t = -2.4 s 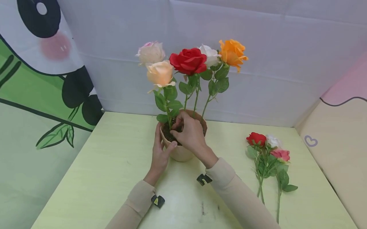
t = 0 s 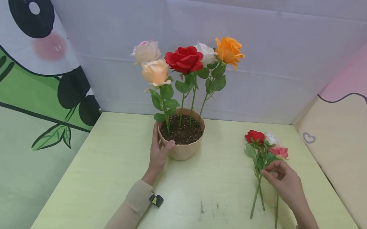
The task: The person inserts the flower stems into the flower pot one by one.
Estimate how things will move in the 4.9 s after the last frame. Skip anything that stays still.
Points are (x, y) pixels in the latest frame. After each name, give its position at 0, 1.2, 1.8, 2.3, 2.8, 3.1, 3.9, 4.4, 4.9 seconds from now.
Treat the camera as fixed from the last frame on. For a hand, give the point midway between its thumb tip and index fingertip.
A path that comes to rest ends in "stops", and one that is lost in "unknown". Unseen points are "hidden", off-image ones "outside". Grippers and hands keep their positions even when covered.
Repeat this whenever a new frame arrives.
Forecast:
white rose: (264, 160) (264, 160) (264, 153) (280, 142) (273, 120) (264, 105) (214, 68) (194, 69) (182, 80)
right hand: (258, 170) (255, 179) (259, 176) (264, 165) (255, 155) (244, 146) (193, 114) (177, 111) (169, 116)

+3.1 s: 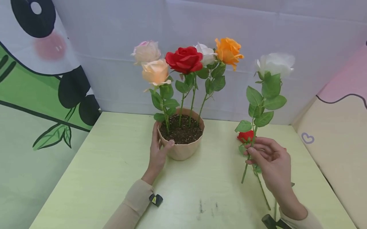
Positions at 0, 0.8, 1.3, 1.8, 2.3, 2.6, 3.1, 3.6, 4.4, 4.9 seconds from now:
white rose: (263, 105) (214, 68) (193, 69) (182, 80) (180, 86) (180, 89) (174, 96) stops
right hand: (243, 146) (193, 114) (177, 111) (169, 116) (169, 123) (169, 126) (168, 128) (169, 130) (177, 127) (205, 136)

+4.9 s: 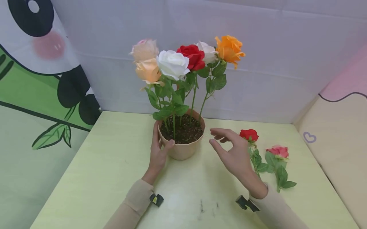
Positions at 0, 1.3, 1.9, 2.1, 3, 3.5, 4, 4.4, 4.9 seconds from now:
red rose: (255, 159) (255, 159) (254, 159) (254, 159) (260, 151) (272, 129) (258, 107) (234, 85) (206, 90)
right hand: (205, 136) (252, 162) (251, 171) (251, 172) (258, 168) (258, 155) (237, 139) (209, 123) (187, 120)

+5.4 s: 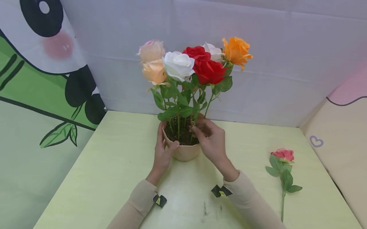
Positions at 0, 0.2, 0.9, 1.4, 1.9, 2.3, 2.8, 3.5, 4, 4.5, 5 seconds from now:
red rose: (201, 99) (199, 100) (193, 106) stops
right hand: (188, 127) (186, 128) (183, 132) (185, 131) (184, 133) (185, 131) (203, 133) (261, 150) (285, 169) (277, 187) (281, 190)

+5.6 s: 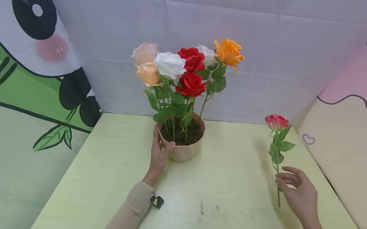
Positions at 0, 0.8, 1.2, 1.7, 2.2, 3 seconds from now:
pink rose: (278, 149) (259, 102) (239, 87) (219, 88) (204, 99) (203, 111)
right hand: (273, 173) (239, 138) (215, 123) (199, 116) (193, 123) (193, 131)

